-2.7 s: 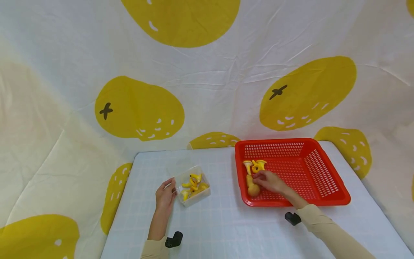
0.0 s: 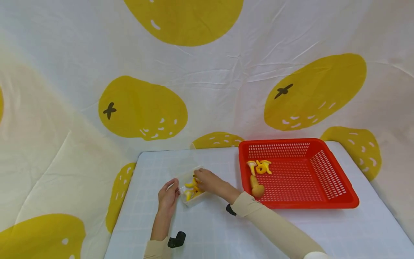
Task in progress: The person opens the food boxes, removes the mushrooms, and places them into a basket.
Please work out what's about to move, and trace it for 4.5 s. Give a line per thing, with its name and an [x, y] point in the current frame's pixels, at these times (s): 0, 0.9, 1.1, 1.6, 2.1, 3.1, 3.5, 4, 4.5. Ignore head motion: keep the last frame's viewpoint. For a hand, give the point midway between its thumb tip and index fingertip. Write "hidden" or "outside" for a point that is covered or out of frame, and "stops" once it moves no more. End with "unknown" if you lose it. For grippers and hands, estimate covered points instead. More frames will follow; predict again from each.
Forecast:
small yellow chanterelle mushroom: [196, 178] [197, 177] [204, 177] [221, 171] [239, 170] [267, 181] [269, 188] [272, 187] [272, 187]
right hand: [194, 182] [193, 177] [199, 174] [219, 166] [238, 165] [266, 175] [266, 183] [265, 180] [254, 172]

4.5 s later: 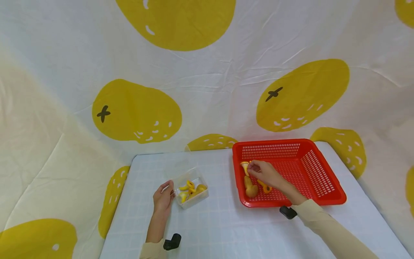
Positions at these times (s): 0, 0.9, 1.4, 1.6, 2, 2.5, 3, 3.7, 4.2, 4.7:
large tan mushroom: [200, 189] [200, 189] [200, 189] [200, 189] [195, 191] [191, 194] [193, 189] [207, 176] [222, 170] [240, 169]
right hand: [248, 173] [214, 172] [200, 181] [196, 185] [192, 193] [191, 198] [185, 188] [202, 171] [219, 165] [241, 163]

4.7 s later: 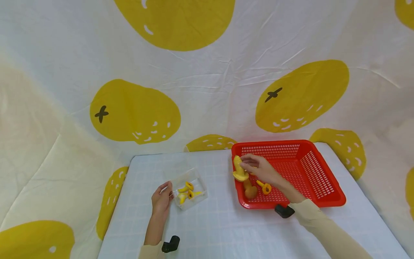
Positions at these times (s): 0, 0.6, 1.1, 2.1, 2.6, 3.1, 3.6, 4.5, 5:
large tan mushroom: [239, 170] [264, 175] [277, 182] stops
right hand: [240, 164] [266, 169] [276, 176] [270, 174] [253, 169] [230, 168] [209, 173] [185, 187] [178, 196]

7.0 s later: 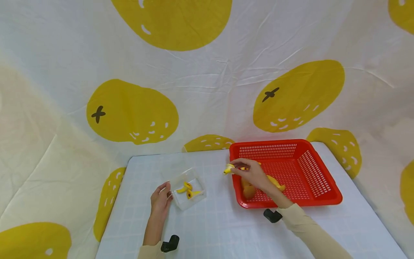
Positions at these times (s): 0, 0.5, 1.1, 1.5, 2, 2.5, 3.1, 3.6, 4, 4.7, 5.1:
small pale yellow chanterelle mushroom: [229, 169] [246, 169] [254, 175] stops
right hand: [230, 169] [249, 169] [257, 175] [257, 176] [251, 170] [238, 167] [215, 168] [196, 174] [185, 180] [185, 187] [186, 187]

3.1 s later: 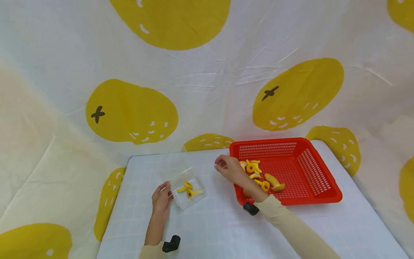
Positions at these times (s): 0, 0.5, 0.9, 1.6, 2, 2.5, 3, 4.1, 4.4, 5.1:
curved yellow chanterelle mushroom: [184, 187] [184, 187] [184, 187] [182, 189] [181, 190] [185, 182] [193, 172] [236, 156] [246, 156] [265, 157]
right hand: [214, 167] [196, 173] [186, 180] [185, 187] [186, 186] [187, 178] [197, 170] [240, 155] [251, 155] [270, 156]

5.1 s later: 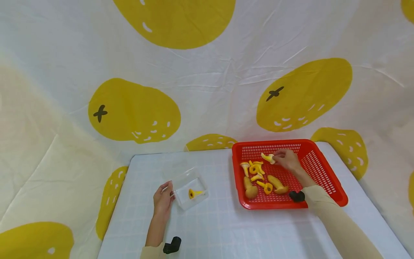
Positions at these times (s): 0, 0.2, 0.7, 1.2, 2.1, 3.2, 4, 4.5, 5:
dark-centered yellow chanterelle mushroom: [195, 194] [195, 194] [195, 194] [195, 194] [195, 194] [195, 194] [191, 194] [193, 190] [199, 180]
right hand: [274, 158] [276, 160] [273, 160] [267, 156] [235, 158] [192, 182] [190, 194] [190, 188] [197, 178]

